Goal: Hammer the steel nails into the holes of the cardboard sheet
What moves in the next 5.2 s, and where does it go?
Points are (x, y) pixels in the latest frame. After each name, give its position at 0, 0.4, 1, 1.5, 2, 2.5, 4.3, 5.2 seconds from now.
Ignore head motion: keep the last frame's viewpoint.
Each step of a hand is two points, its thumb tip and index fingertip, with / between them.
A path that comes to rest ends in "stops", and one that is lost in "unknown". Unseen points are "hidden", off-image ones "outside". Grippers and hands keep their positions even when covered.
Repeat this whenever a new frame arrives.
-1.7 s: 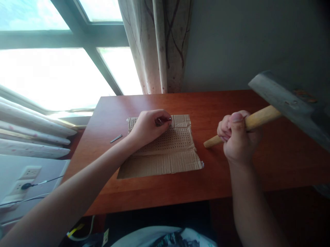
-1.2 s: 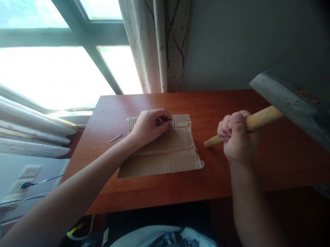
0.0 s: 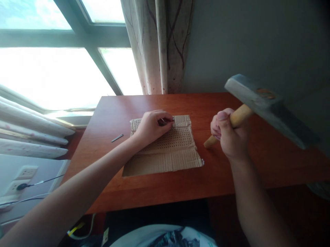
hammer with wooden handle: (238, 117) (203, 120) (202, 119) (202, 120) (201, 122) (201, 124) hidden (250, 123)
left hand: (172, 123)/(173, 123) (171, 123)/(173, 124) (172, 123)/(173, 124) (171, 124)/(173, 125) (170, 124)/(173, 126) (170, 125)/(174, 122) (164, 151)/(172, 141) (118, 138)/(118, 138)
right hand: (219, 114)/(222, 129) (195, 123)/(208, 130) (193, 121)/(207, 128) (192, 123)/(207, 130) (192, 124)/(205, 131) (193, 127)/(204, 134) unknown

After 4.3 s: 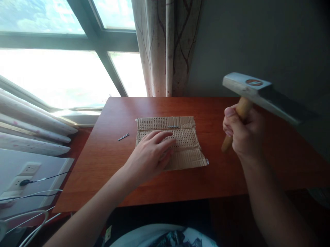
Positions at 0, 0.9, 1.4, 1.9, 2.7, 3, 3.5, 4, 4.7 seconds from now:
hammer with wooden handle: hidden (253, 126) (252, 130) (251, 135) (261, 139) (258, 139) (253, 139) (232, 127) (210, 123)
steel nail: (123, 137) (123, 137) (128, 134) (136, 121) (181, 122) stops
left hand: (171, 149)/(177, 141) (124, 137)/(124, 137) (125, 137)/(126, 138) (134, 126)/(131, 122) (178, 123)/(179, 123) (177, 123)/(178, 123) (178, 124)/(179, 124) (177, 125)/(179, 124) (176, 125)/(180, 112)

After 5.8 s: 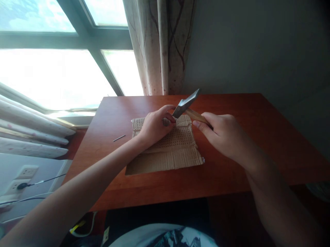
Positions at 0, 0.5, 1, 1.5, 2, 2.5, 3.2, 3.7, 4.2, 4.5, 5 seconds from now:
hammer with wooden handle: (203, 120) (202, 123) (205, 118) (202, 116) (198, 120) (199, 120) (208, 113) (249, 112) (255, 119) (259, 121) (258, 121)
steel nail: (119, 138) (119, 138) (119, 138) (119, 138) (119, 138) (119, 138) (119, 138) (119, 138) (119, 138) (122, 136) (161, 118)
left hand: (171, 124)/(176, 110) (172, 126)/(175, 109) (168, 141)/(168, 123) (168, 140)/(166, 123) (168, 140)/(166, 123) (168, 140)/(166, 123) (168, 140)/(166, 123) (125, 125)/(125, 116) (120, 139)/(121, 137) (122, 138)/(121, 139) (159, 119)/(159, 117)
right hand: (194, 124)/(208, 132) (194, 126)/(206, 134) (197, 120)/(211, 130) (193, 120)/(207, 128) (191, 122)/(203, 130) (191, 122)/(201, 131) (200, 115)/(210, 125) (231, 105)/(231, 123) (237, 110)/(236, 128) stops

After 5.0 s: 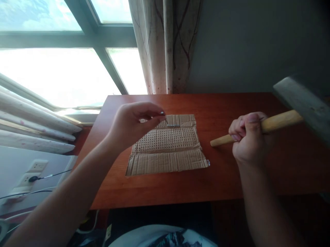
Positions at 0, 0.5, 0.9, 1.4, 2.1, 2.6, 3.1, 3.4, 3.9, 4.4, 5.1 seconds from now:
hammer with wooden handle: (273, 123) (274, 125) (274, 124) (274, 124) (275, 124) (275, 124) (262, 120) (221, 119) (210, 119) (211, 116) (208, 120)
steel nail: (164, 117) (179, 119) (180, 120) (180, 121) (180, 120) (180, 120) stops
left hand: (162, 119)/(162, 116) (178, 120)/(179, 120) (178, 121)/(179, 121) (178, 121)/(180, 121) (177, 119)/(179, 120) (178, 120)/(180, 120) stops
right hand: (248, 113)/(247, 131) (249, 113)/(248, 132) (248, 114)/(247, 132) (249, 113)/(248, 132) (249, 113)/(248, 132) (249, 113)/(248, 132) (238, 111)/(237, 128) (210, 121)/(219, 130) (200, 120)/(215, 130) stops

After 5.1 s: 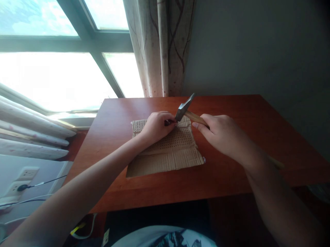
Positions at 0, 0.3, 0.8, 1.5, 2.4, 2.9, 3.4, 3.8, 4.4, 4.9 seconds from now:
hammer with wooden handle: (202, 121) (201, 123) (206, 123) (200, 123) (202, 113) (203, 116) (200, 121) (201, 120) (186, 123) (186, 123)
left hand: (175, 124)/(177, 124) (174, 124)/(177, 125) (172, 130)/(174, 121) (167, 140)/(167, 124) unknown
right hand: (195, 123)/(208, 130) (195, 125)/(206, 132) (198, 125)/(210, 133) (193, 124)/(204, 132) (193, 118)/(206, 123) (194, 119)/(205, 126) (192, 122)/(203, 129) (192, 123)/(203, 129) (178, 126)/(187, 132) (177, 126)/(186, 132)

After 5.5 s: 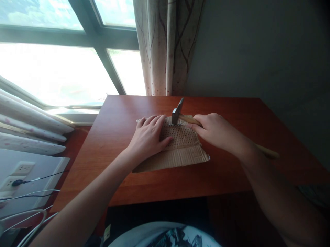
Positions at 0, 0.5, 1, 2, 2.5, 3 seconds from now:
hammer with wooden handle: (197, 122) (204, 123) (216, 120) (207, 129) stops
left hand: (172, 137)/(168, 117) (172, 137)/(169, 117) (172, 137)/(171, 120) (143, 127)/(145, 126) (143, 127)/(144, 128) (143, 127)/(144, 130)
right hand: (189, 124)/(198, 131) (195, 125)/(204, 132) (208, 121)/(211, 123) (202, 125)/(204, 123) (199, 123)/(201, 123) (200, 123)/(201, 123)

